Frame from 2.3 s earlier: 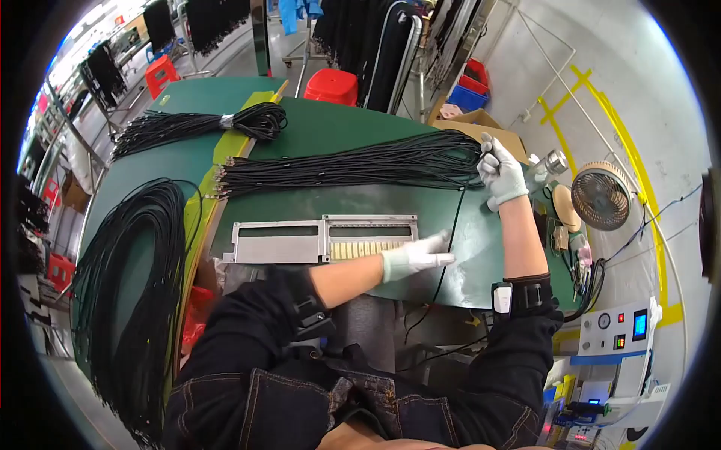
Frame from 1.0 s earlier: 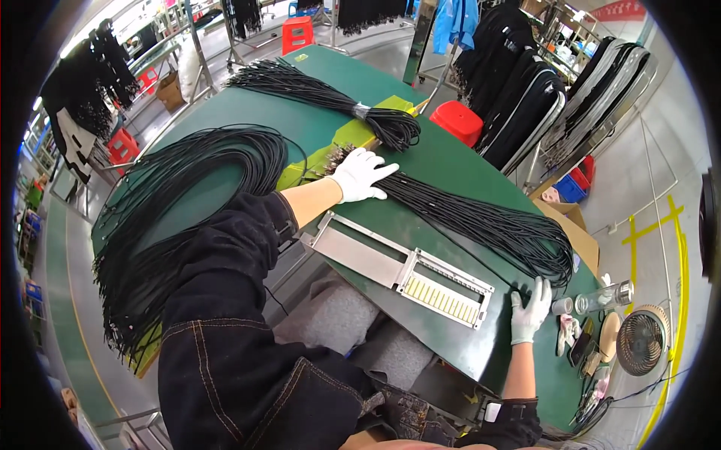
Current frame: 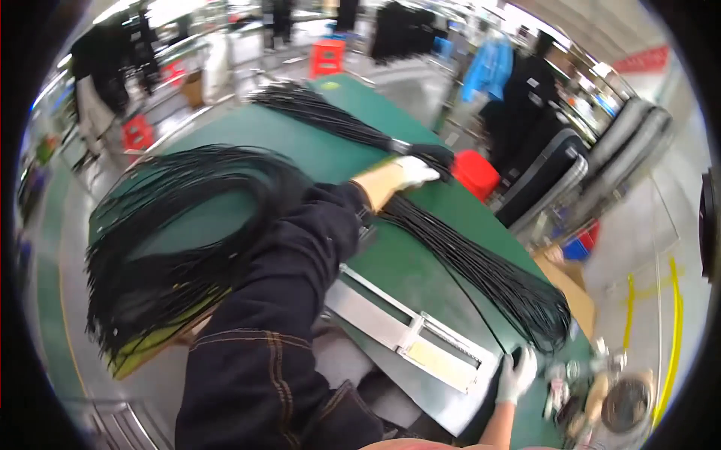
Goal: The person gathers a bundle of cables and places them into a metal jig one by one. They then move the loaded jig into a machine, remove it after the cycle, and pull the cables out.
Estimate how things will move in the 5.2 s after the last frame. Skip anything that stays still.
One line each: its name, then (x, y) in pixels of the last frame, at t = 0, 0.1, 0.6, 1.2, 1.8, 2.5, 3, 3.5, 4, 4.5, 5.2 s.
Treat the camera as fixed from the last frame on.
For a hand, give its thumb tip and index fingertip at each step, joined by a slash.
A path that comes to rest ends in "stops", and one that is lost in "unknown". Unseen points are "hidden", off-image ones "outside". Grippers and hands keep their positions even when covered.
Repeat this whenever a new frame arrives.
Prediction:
small bunch of black cables: hidden hidden hidden hidden hidden (264, 184) (265, 182) (265, 182) (267, 185) (255, 170) (276, 252)
left hand: (435, 177)/(421, 182) (447, 189)/(436, 188) (387, 295)/(389, 288) (301, 293)/(302, 280) (299, 201)/(279, 192) (265, 184)/(271, 181) (265, 187)/(273, 179) (266, 186)/(273, 182) (280, 196)/(275, 189) (263, 178)/(257, 178) (275, 279)/(274, 263)
right hand: (508, 357)/(525, 348) (516, 366)/(534, 358) (448, 373)/(469, 355) (458, 331)/(476, 315) (472, 330)/(477, 322) stops

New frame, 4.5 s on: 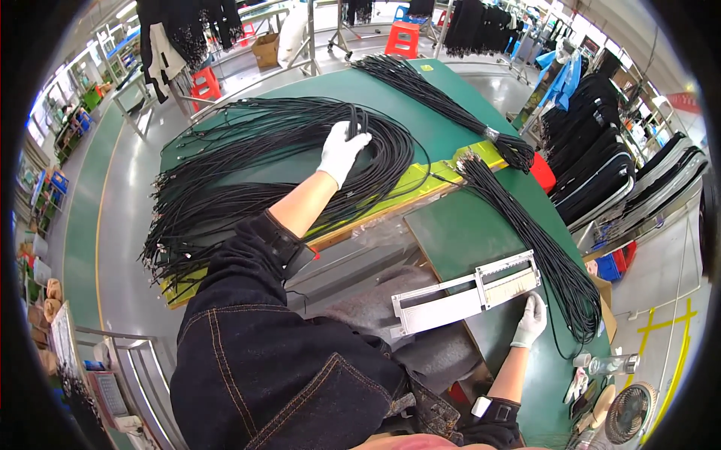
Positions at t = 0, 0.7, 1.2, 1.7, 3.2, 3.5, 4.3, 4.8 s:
small bunch of black cables: (357, 127) (391, 195) (459, 127) (463, 132) (525, 390) (533, 397) (530, 389) (543, 380)
left hand: (364, 135)/(358, 134) (382, 220)/(381, 206) (307, 172)/(316, 160) (326, 189)/(336, 179) (487, 307)/(493, 301) (494, 325)/(500, 316) (450, 290)/(467, 277) (450, 292)/(465, 279)
right hand: (530, 298)/(531, 293) (401, 168)/(387, 177) (476, 108)/(457, 126) (457, 120)/(435, 145) (579, 417)/(590, 415) (502, 340)/(515, 327) (504, 330)/(512, 324) (504, 318)/(514, 311)

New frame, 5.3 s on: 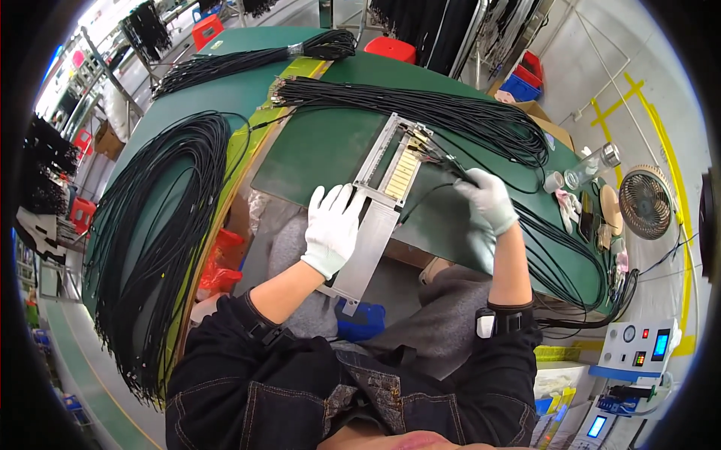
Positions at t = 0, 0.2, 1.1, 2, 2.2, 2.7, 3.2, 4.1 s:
small bunch of black cables: (533, 234) (534, 234) (528, 244) (513, 241) (515, 237) (518, 235) (526, 238) (508, 224)
left hand: (355, 217)/(360, 191) (354, 219)/(358, 191) (405, 198)/(424, 179) (401, 193)/(421, 179) (397, 193)/(415, 178) (406, 184)/(422, 173) (357, 175)/(357, 157) (368, 181)/(365, 178)
right hand: (454, 190)/(458, 182) (452, 188)/(455, 181) (419, 199)/(426, 187) (546, 323)/(542, 317) (587, 303)/(589, 299) (547, 239)/(561, 227) (424, 187)/(434, 177) (383, 210)/(388, 197)

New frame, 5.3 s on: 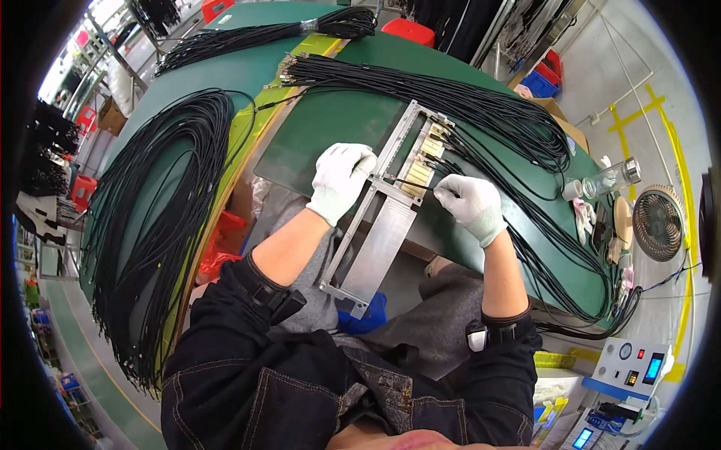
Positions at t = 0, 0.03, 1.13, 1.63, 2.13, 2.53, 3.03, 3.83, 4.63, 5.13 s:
left hand: (371, 161)/(368, 159) (370, 161)/(367, 159) (407, 200)/(412, 184) (403, 178)/(398, 174) (379, 155)/(376, 153) (391, 167)/(392, 160) (407, 205)/(407, 191) (386, 172)/(380, 170) (383, 164)/(383, 162) (386, 169)/(387, 165)
right hand: (438, 191)/(442, 191) (437, 192)/(441, 192) (445, 178)/(452, 172) (414, 191)/(419, 181) (432, 187)/(435, 186) (428, 190)/(433, 191) (442, 182)/(452, 178) (432, 193)/(438, 193) (436, 196)/(441, 196) (431, 199)/(436, 198)

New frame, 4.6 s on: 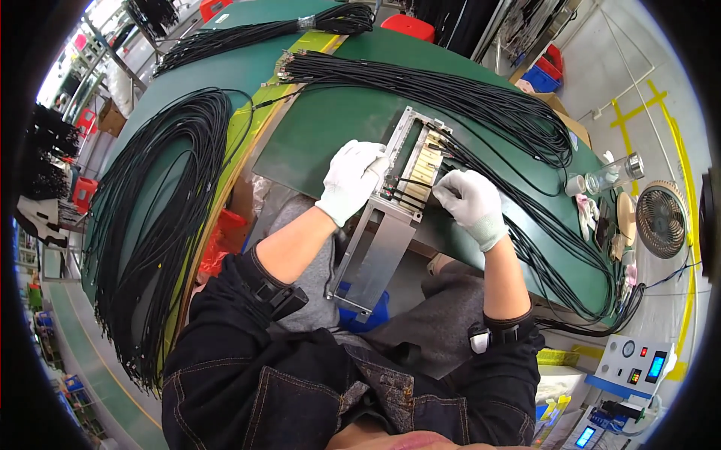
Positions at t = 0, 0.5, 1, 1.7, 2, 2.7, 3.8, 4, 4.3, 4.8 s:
small bunch of black cables: (535, 236) (535, 236) (537, 242) (536, 239) (534, 239) (538, 240) (534, 237) (537, 235) (523, 236) (518, 211)
left hand: (383, 161)/(382, 159) (386, 166)/(387, 162) (412, 202)/(414, 187) (387, 161)/(384, 155) (386, 163)/(386, 158) (409, 198)/(413, 185) (410, 172)/(404, 163) (410, 173)/(403, 168) (408, 170)/(403, 164) (397, 149)/(391, 143)
right hand: (437, 192)/(442, 192) (432, 196)/(437, 194) (445, 175)/(451, 172) (433, 189)/(435, 185) (430, 191)/(434, 189) (451, 195)/(456, 183) (425, 181)/(428, 173) (419, 187)/(422, 178) (417, 185)/(418, 175) (441, 182)/(443, 178)

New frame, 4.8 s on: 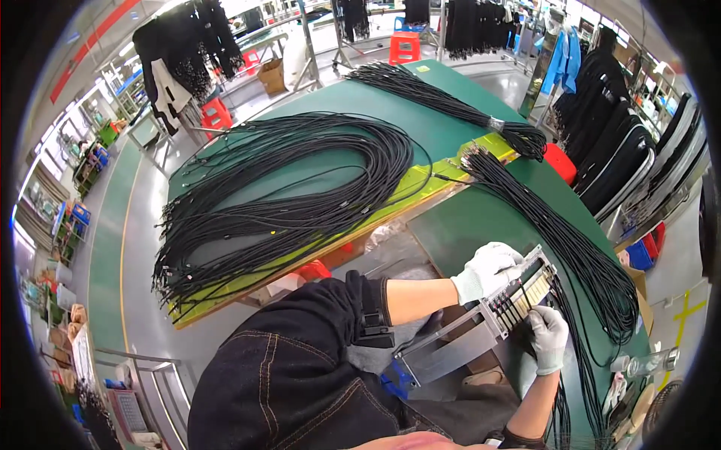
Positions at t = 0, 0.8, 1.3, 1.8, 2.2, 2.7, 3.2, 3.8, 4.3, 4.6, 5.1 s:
small bunch of black cables: (572, 366) (572, 395) (572, 394) (579, 391) (579, 383) stops
left hand: (517, 275)/(516, 268) (506, 272)/(507, 270) (512, 298)/(518, 291) (509, 311)/(513, 302) (519, 294)/(512, 287) (512, 282)/(507, 280) (507, 274)/(506, 272) (508, 311)/(516, 303) (516, 296)/(514, 288) (511, 276)/(507, 271) (508, 270)/(509, 269)
right hand: (531, 318)/(534, 315) (529, 320)/(533, 317) (525, 319)/(530, 317) (546, 306)/(551, 304) (518, 304)/(523, 299) (524, 310)/(527, 306) (528, 316)/(533, 315) (551, 313)/(554, 312) (523, 307)/(529, 300) (534, 310)/(538, 305) (534, 312)/(536, 312)

